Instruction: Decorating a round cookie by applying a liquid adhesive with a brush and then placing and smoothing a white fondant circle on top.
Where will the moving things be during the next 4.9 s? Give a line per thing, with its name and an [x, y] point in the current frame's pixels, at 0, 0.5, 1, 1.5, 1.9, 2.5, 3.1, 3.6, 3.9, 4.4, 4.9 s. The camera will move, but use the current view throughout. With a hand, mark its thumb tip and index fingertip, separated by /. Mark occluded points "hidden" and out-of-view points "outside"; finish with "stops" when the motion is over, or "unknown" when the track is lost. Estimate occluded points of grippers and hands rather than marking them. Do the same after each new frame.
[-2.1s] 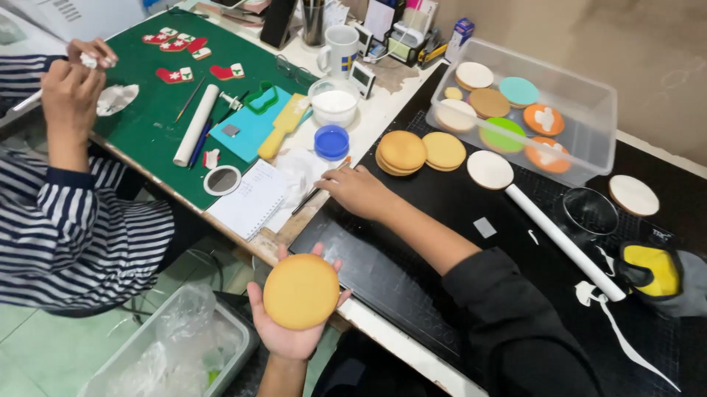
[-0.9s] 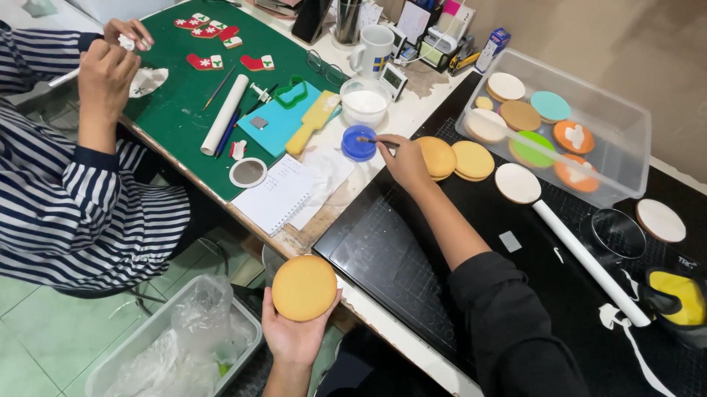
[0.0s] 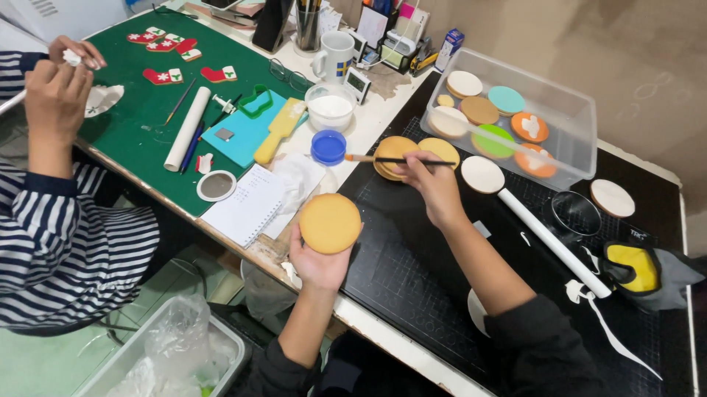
round golden cookie: [329, 223] [400, 274] [422, 303] [439, 317] [451, 326] [443, 315] [437, 304] [441, 310] [444, 313] [405, 288] [266, 287]
black-handled paintbrush: [400, 161] [448, 345] [487, 353] [526, 340] [523, 329] [544, 347] [472, 387] [510, 365] [468, 345] [474, 366] [347, 218]
left hand: [295, 220]/[315, 200] [360, 262]/[389, 235] [391, 290]/[414, 260] [408, 300]/[437, 275] [419, 305]/[452, 285] [412, 294]/[442, 275] [391, 279]/[433, 265] [376, 282]/[436, 269] [382, 284]/[442, 274] [344, 275]/[401, 259] [218, 314]/[237, 269]
right hand: [409, 159]/[405, 154] [465, 389]/[460, 378] [491, 378]/[487, 369] [550, 351]/[560, 352] [547, 337]/[558, 339] [564, 342]/[575, 346] outside [509, 384]/[519, 393] [471, 367]/[473, 371] [473, 384]/[481, 392] [348, 243]/[333, 229]

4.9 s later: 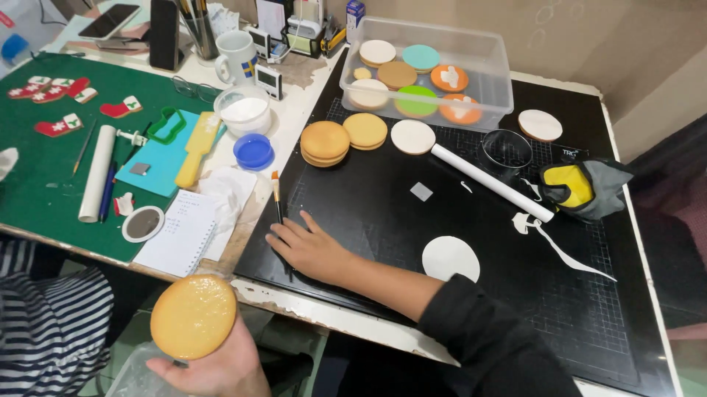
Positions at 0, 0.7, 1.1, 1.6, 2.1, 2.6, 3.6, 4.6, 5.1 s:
round golden cookie: [194, 316] [338, 268] [389, 246] [383, 258] stops
black-handled paintbrush: [281, 221] [279, 206] stops
white fondant circle: [451, 260] [451, 260] [451, 260] [451, 260] [451, 260] [451, 260] [451, 260] [438, 282] [401, 291]
small grey square scraper: [421, 192] [437, 196] [447, 199] [445, 201] [464, 224] [468, 228] [461, 231] [419, 243] [388, 252]
left hand: [148, 360]/[171, 305] [285, 273]/[306, 252] [335, 244]/[352, 231] [320, 262]/[325, 244] [341, 284]/[322, 250] [324, 290]/[307, 256] [315, 303]/[304, 269] [415, 293]/[417, 256] [356, 262]/[401, 261]
right hand: [291, 245]/[270, 236] [408, 188]/[427, 174] [442, 200]/[443, 192] [443, 211]/[446, 199] [461, 222]/[455, 221] [466, 227]/[461, 229] [456, 236]/[461, 244] [452, 282]/[462, 280] [398, 249]/[393, 245]

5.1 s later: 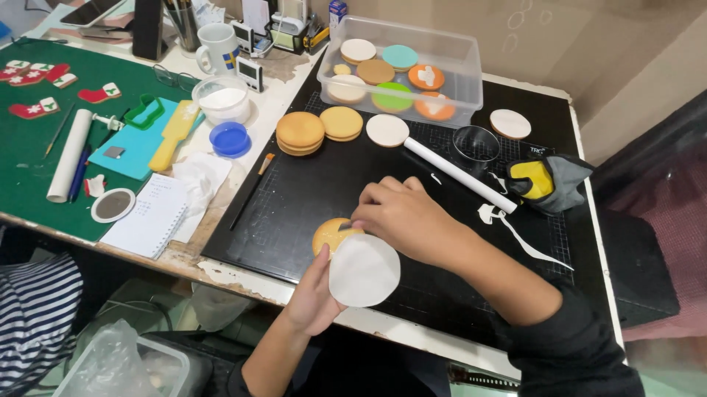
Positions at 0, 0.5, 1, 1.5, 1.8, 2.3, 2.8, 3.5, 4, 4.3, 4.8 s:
white fondant circle: [363, 270] [336, 246] [342, 239] [341, 245] [342, 245] [344, 246] [343, 247] [344, 245] [344, 245] [344, 245] [350, 248]
small grey square scraper: [347, 226] [396, 194] stops
left hand: [322, 242]/[368, 244] [307, 222]/[342, 220] [339, 212]/[346, 209] [317, 210]/[330, 204] [318, 210]/[330, 203] [321, 209]/[333, 203] [321, 209]/[330, 200] [306, 212]/[303, 193] [283, 262]/[282, 240] [287, 261]/[286, 240] [303, 264]/[313, 248]
right hand: [359, 227]/[356, 224] [381, 191]/[381, 178] [362, 225]/[353, 208] [361, 234]/[355, 217] [361, 238]/[353, 220] [366, 236]/[355, 227] [365, 237]/[352, 228] [378, 230]/[364, 216] [374, 242]/[367, 221] [377, 239]/[370, 219] [383, 238]/[374, 217]

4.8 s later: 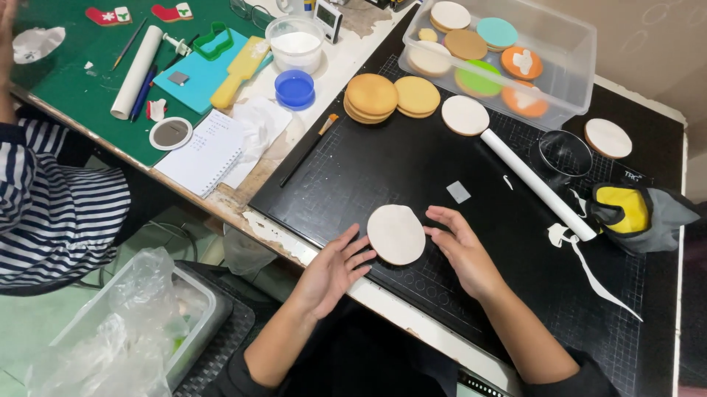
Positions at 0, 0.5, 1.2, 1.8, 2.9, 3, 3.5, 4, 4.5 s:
round golden cookie: hidden [386, 206] [399, 262] [423, 232] [432, 242] [433, 242] [434, 244] stops
white fondant circle: [395, 234] [397, 237] [402, 272] [426, 235] [433, 243] [434, 243] [435, 245] [431, 249] [429, 249]
left hand: [344, 239]/[355, 224] [355, 223]/[389, 214] [351, 247]/[407, 248] [381, 240]/[406, 210] [406, 222]/[429, 202] [405, 219]/[432, 198] [399, 219]/[422, 204] stops
right hand: [434, 234]/[429, 208] [458, 228]/[450, 201] [470, 272]/[436, 231] [499, 236]/[476, 205] [466, 279]/[452, 218] [446, 296]/[436, 234] [431, 324]/[409, 260] [464, 313]/[412, 259] [449, 323]/[408, 263]

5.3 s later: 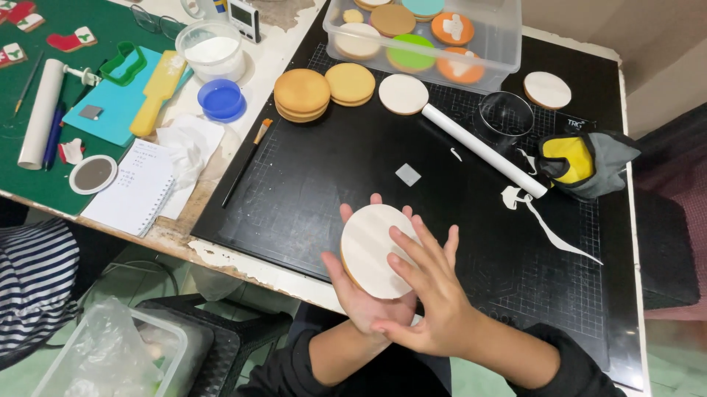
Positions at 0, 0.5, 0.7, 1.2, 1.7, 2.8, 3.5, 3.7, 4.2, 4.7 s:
round golden cookie: [377, 253] [376, 265] [369, 267] [365, 265] [363, 263] hidden [371, 267] [367, 264] [372, 259] hidden
white fondant circle: [380, 251] [380, 264] [371, 265] [367, 264] [365, 262] [375, 282] [373, 266] [369, 263] [374, 258] [376, 269]
left hand: [323, 253]/[343, 211] [320, 275]/[337, 225] [307, 264]/[336, 220] [307, 246]/[345, 215] [306, 245]/[341, 212] [318, 255]/[371, 216] [331, 242]/[375, 210] [328, 241]/[371, 209] [330, 236]/[362, 206] [316, 251]/[362, 214]
right hand: [372, 325]/[390, 259] [374, 320]/[394, 262] [379, 321]/[394, 257] [408, 352]/[367, 300] [400, 350]/[357, 303] [395, 341]/[384, 297] [399, 356]/[357, 290] [393, 357]/[354, 288] [382, 337]/[351, 286] [379, 326]/[385, 256]

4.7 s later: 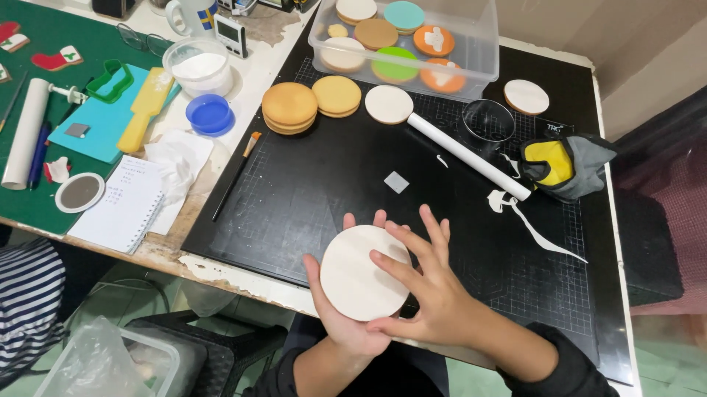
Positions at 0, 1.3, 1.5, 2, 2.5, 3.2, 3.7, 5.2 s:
white fondant circle: [366, 272] [352, 267] [356, 266] [360, 269] [371, 274] [354, 281] stops
right hand: [370, 328]/[374, 259] [383, 346]/[344, 295] [381, 350]/[344, 292] [360, 336]/[364, 278] [359, 326]/[385, 266] [400, 364]/[354, 324] [394, 366]/[356, 323] [386, 360]/[352, 323]

